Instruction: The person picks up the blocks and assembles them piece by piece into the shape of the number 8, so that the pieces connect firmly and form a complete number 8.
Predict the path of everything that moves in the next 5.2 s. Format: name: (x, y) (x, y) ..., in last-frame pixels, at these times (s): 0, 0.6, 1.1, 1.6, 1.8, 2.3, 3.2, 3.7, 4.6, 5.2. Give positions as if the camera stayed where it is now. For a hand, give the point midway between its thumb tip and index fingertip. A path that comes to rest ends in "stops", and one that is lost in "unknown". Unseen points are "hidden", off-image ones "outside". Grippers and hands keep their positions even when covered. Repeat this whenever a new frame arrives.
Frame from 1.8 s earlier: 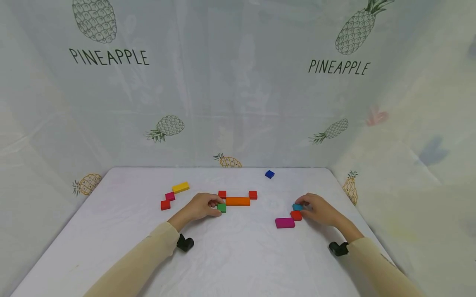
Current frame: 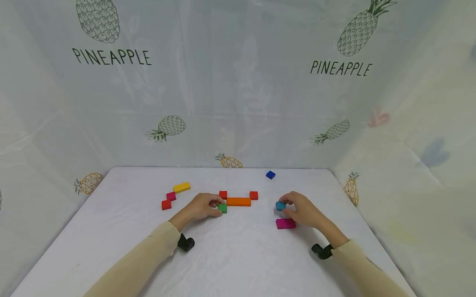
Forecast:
teal square block: (280, 205) (268, 209) (261, 210) (257, 210) stops
right hand: (283, 210) (270, 213) (263, 214) (258, 213) (257, 213) (257, 212) (256, 212) (256, 212) (259, 211) (275, 203)

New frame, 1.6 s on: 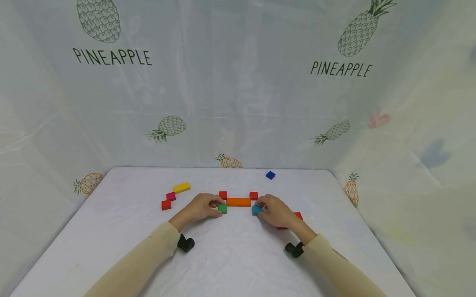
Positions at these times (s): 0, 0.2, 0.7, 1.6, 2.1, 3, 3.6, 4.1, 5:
right hand: (258, 214) (257, 213) (257, 213) (256, 213) (256, 213) (259, 211) (275, 203) (291, 209) (299, 220)

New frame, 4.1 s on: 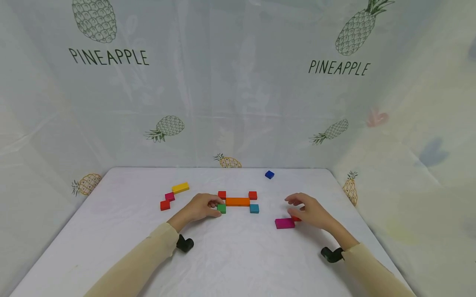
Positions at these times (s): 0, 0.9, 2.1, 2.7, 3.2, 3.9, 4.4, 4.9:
red square block: (296, 218) (296, 215) (294, 209) (279, 205) (272, 207) (267, 211) (266, 214) (262, 216)
right hand: (290, 208) (298, 219) (295, 213) (280, 209) (272, 212) (266, 214) (265, 218) (260, 220)

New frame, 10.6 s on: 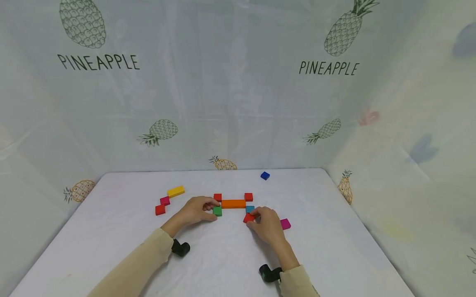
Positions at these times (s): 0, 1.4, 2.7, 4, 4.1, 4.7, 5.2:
red square block: (160, 210) hidden (160, 210) (163, 211) (165, 211) (176, 216) (193, 218)
left hand: (218, 215) (177, 205) (158, 213) (162, 215) (164, 215) (177, 222) (194, 223)

